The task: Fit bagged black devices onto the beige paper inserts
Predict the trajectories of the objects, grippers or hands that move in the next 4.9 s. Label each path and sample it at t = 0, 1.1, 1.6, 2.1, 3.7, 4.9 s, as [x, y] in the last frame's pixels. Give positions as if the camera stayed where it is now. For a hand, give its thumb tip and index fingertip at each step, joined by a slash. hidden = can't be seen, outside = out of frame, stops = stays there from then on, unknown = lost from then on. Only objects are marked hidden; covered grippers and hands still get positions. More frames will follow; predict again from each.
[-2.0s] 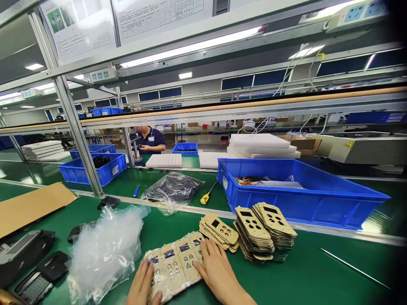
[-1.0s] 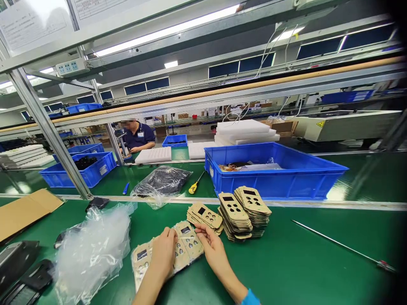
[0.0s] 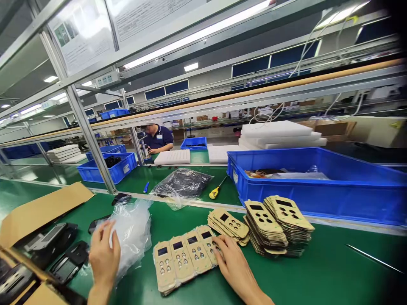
bunch of beige-backed faceplates: [187, 256] [190, 251] [192, 257] [199, 268] [201, 270] [199, 261]
left hand: [116, 231]/[116, 222] [162, 272]/[151, 251] [169, 269]/[164, 258] [184, 262]/[185, 239] [190, 281]/[200, 262] unknown
right hand: [215, 248]/[210, 240] [218, 243]/[212, 229] [210, 252]/[205, 235] [219, 278]/[201, 247] [227, 243]/[212, 234] [206, 278]/[196, 254]

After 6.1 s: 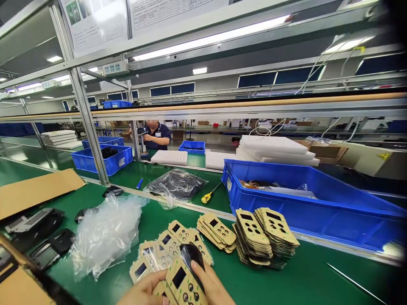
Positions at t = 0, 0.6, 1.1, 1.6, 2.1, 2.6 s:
bunch of beige-backed faceplates: [181, 281] [175, 284] [180, 288] [181, 290] [171, 299] outside
clear plastic film: hidden hidden hidden hidden [169, 257] [163, 266]
left hand: [168, 304]/[182, 278] [170, 293]/[178, 269] [183, 301]/[188, 284] [170, 286]/[174, 269] [161, 257]/[173, 261] [169, 276]/[171, 259]
right hand: [193, 258]/[190, 249] [183, 283]/[182, 253] [180, 301]/[179, 260] [191, 272]/[185, 252] [180, 293]/[168, 269] [177, 295]/[163, 278]

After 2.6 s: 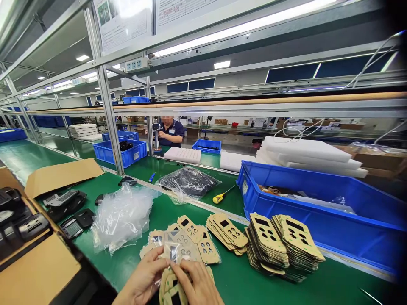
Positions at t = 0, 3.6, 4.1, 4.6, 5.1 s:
bunch of beige-backed faceplates: [174, 288] hidden [214, 217] [225, 224] [225, 224]
clear plastic film: [172, 252] [125, 205] [132, 208] [132, 208] hidden
bunch of beige-backed faceplates: [173, 234] [173, 234] [173, 234] [171, 241] [178, 245]
left hand: [177, 261]/[179, 248] [120, 198]/[118, 194] [122, 200]/[123, 199] [125, 204]/[127, 199] [159, 252]/[161, 231]

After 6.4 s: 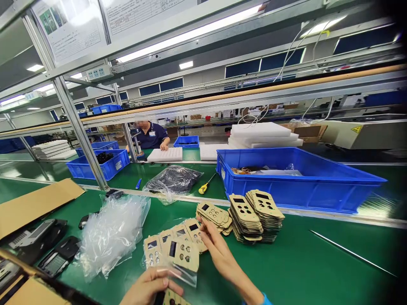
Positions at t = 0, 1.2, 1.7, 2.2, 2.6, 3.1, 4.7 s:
bunch of beige-backed faceplates: [173, 298] [169, 286] [184, 262] [196, 244] [200, 214] [212, 211] [212, 211]
clear plastic film: [178, 267] [161, 252] [153, 251] [129, 222] [128, 222] [128, 222] hidden
bunch of beige-backed faceplates: [175, 242] [175, 242] [175, 242] [175, 242] [175, 242] [172, 245] [169, 258]
left hand: [172, 280]/[181, 277] [160, 249]/[175, 253] [149, 249]/[154, 232] [138, 230]/[131, 215] [124, 244]/[123, 234] [156, 260]/[148, 242] [152, 255]/[160, 241]
right hand: [198, 235]/[192, 221] [177, 288]/[168, 262] unknown

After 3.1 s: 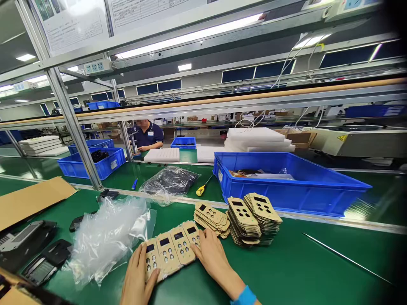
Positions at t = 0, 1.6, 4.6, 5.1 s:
bunch of beige-backed faceplates: [173, 251] [172, 267] [209, 213] [212, 215]
left hand: [154, 266]/[145, 246] [152, 262]/[158, 245] unknown
right hand: [197, 243]/[199, 234] [195, 245]/[187, 243] [200, 215]/[205, 204] [182, 258]/[186, 238]

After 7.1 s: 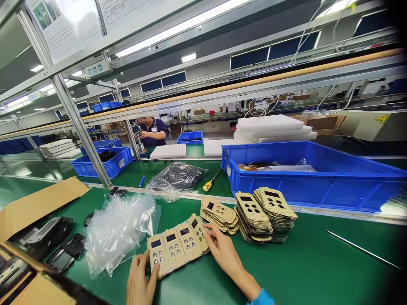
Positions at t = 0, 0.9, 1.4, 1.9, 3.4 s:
bunch of beige-backed faceplates: [179, 246] [196, 260] [187, 257] [178, 249] hidden
left hand: [155, 261]/[150, 249] [179, 261]/[163, 230] unknown
right hand: [205, 234]/[202, 228] [219, 246]/[195, 242] [215, 230]/[193, 232] [210, 229]/[199, 229] unknown

